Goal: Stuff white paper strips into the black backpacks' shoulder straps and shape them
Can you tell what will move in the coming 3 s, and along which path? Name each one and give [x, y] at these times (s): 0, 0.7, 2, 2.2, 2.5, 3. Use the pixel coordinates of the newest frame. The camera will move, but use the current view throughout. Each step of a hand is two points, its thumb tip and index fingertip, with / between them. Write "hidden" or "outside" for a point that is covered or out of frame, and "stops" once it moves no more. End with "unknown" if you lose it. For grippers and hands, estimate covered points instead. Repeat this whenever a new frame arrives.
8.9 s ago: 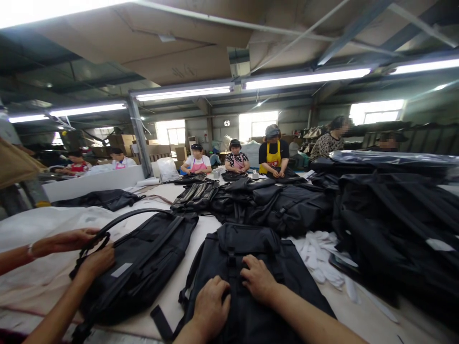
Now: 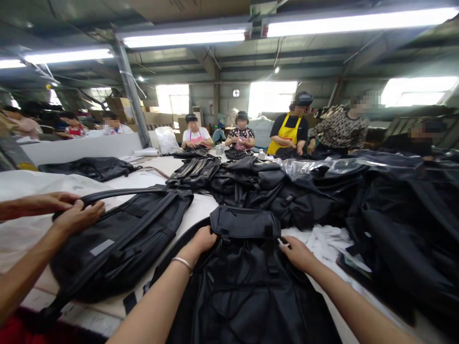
black backpack with buckled flap: [245, 279] [242, 283] [243, 281] [242, 277] [239, 279] [234, 285]
left hand: [212, 230]/[210, 231] outside/[242, 292] [236, 216]/[238, 226] [252, 242]/[254, 243] [248, 258]/[251, 259] [238, 238]/[239, 241]
right hand: [287, 243]/[283, 240] [264, 330]/[253, 308] [241, 257]/[240, 261] [247, 256]/[242, 260] [253, 250]/[248, 252] [238, 252]/[236, 242]

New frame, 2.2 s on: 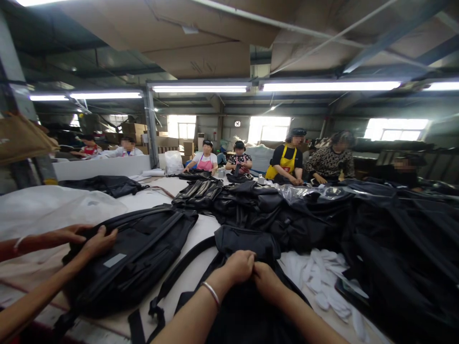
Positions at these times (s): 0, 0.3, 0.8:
black backpack with buckled flap: [245, 291] [243, 294] [238, 299]
left hand: [254, 257]/[256, 258] [251, 273]/[253, 274] [241, 254]/[243, 257]
right hand: [250, 271]/[245, 276] [255, 266]/[251, 268] [242, 265]/[239, 258]

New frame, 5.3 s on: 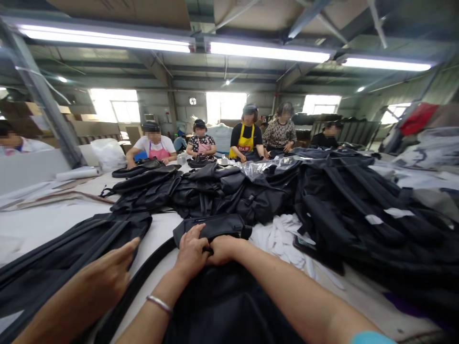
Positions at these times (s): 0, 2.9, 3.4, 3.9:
black backpack with buckled flap: [219, 289] hidden [186, 264] [207, 281]
right hand: [206, 264]/[209, 255] [128, 250]/[132, 245] [149, 251]/[153, 240] [195, 223]/[191, 220]

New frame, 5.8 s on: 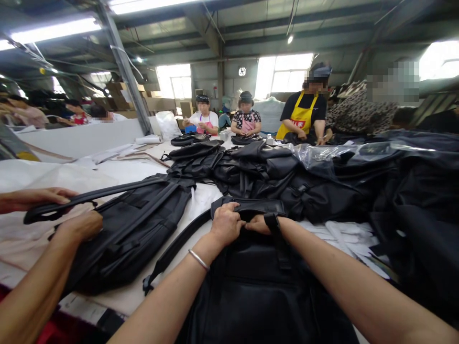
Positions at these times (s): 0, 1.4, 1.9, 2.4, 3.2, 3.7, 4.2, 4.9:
black backpack with buckled flap: [252, 277] [255, 280] [255, 280] [252, 279] [253, 278] [251, 278] [250, 275] [251, 287]
right hand: [243, 227]/[252, 232] [270, 234]/[265, 231] [269, 239]/[267, 236] [279, 228]/[278, 232] [274, 239]/[272, 236] [278, 237]/[275, 234] [277, 230]/[277, 230] [286, 277]/[292, 268]

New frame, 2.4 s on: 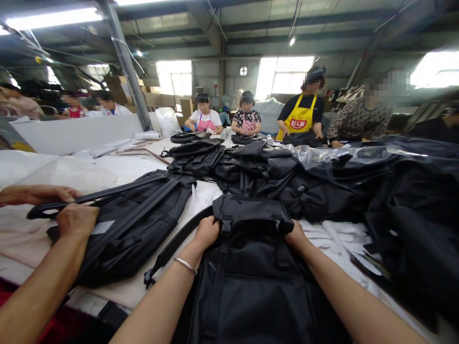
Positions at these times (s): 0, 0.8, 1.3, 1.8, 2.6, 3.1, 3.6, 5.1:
black backpack with buckled flap: [251, 273] [253, 272] [250, 272] [250, 270] [252, 281] [249, 267] [247, 266] [245, 293]
left hand: [219, 221]/[221, 225] [227, 227]/[226, 231] [219, 223]/[219, 226] [220, 225]/[220, 225] [254, 224]/[256, 217] [274, 225]/[280, 216] [267, 225]/[273, 214] [241, 234]/[239, 231]
right hand: [278, 225]/[277, 229] [273, 236]/[272, 233] [278, 234]/[275, 231] [276, 227]/[276, 228] [285, 272]/[291, 263] [287, 261]/[283, 263] unknown

